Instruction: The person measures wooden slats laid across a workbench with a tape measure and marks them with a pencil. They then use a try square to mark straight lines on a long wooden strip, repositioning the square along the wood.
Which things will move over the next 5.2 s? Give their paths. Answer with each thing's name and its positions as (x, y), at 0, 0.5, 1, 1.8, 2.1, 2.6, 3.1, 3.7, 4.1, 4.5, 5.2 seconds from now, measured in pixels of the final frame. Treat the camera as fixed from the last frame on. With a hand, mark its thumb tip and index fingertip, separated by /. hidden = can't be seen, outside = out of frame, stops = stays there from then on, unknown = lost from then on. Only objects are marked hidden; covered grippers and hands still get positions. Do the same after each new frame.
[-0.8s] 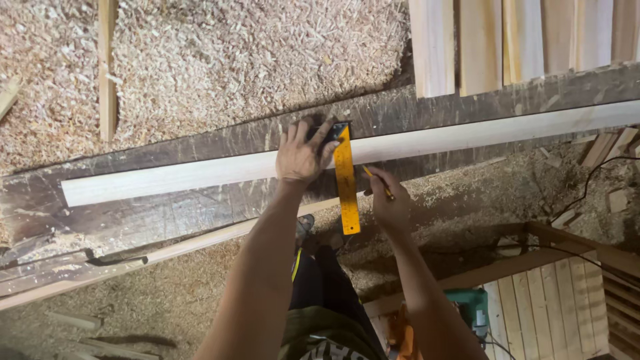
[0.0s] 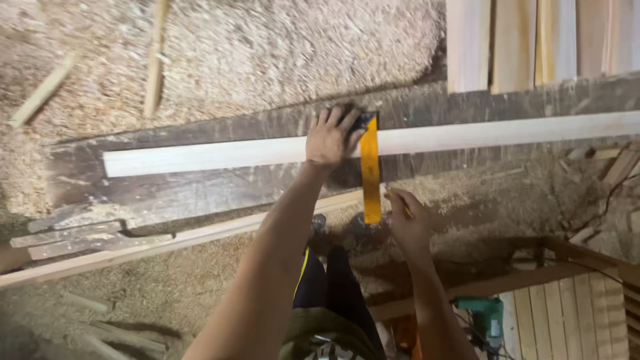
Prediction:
yellow try square with black handle: (370, 163) (325, 169) (327, 169) (329, 170) (311, 165) (287, 172) (285, 172) (288, 173) (232, 167) (225, 175) (224, 176)
yellow pencil: (401, 203) (371, 202) (362, 177) (361, 165) (357, 204) (316, 200) (311, 178) (324, 180) (305, 218) (289, 209) (249, 179)
left hand: (359, 131)/(353, 107) (315, 136)/(313, 112) (311, 137)/(313, 111) (316, 137)/(317, 113) (295, 133)/(297, 108) (274, 143)/(276, 117) (271, 142)/(274, 116) (276, 141)/(275, 116) (209, 133)/(207, 109) (217, 141)/(211, 117) (216, 143)/(211, 121)
right hand: (394, 197)/(391, 189) (366, 196)/(363, 184) (357, 176)/(354, 164) (357, 164)/(353, 160) (348, 199)/(343, 194) (310, 193)/(310, 183) (303, 174)/(302, 162) (317, 178)/(315, 170) (299, 213)/(299, 205) (282, 204)/(281, 193) (243, 178)/(243, 164)

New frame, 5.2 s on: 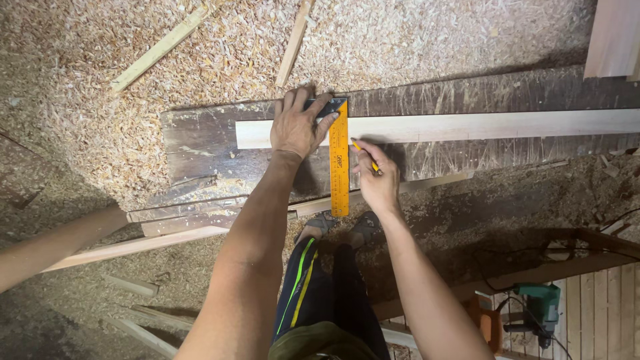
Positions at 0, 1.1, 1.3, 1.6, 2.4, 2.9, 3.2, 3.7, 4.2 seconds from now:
yellow try square with black handle: (339, 153) (269, 152) (267, 154) (270, 153) (273, 152) (309, 152) (513, 265) outside outside
yellow pencil: (366, 157) (356, 190) (348, 183) (333, 176) (310, 153) (473, 286) (584, 308) hidden hidden
left hand: (337, 117)/(328, 93) (259, 111)/(256, 90) (258, 113)/(255, 92) (258, 112)/(255, 91) (263, 111)/(257, 90) (275, 112)/(256, 86) (491, 203)/(483, 168) outside outside
right hand: (362, 155)/(359, 141) (351, 189)/(346, 177) (342, 181)/(338, 169) (326, 172)/(322, 160) (301, 160)/(297, 152) (457, 270)/(446, 254) (541, 311)/(568, 281) outside outside

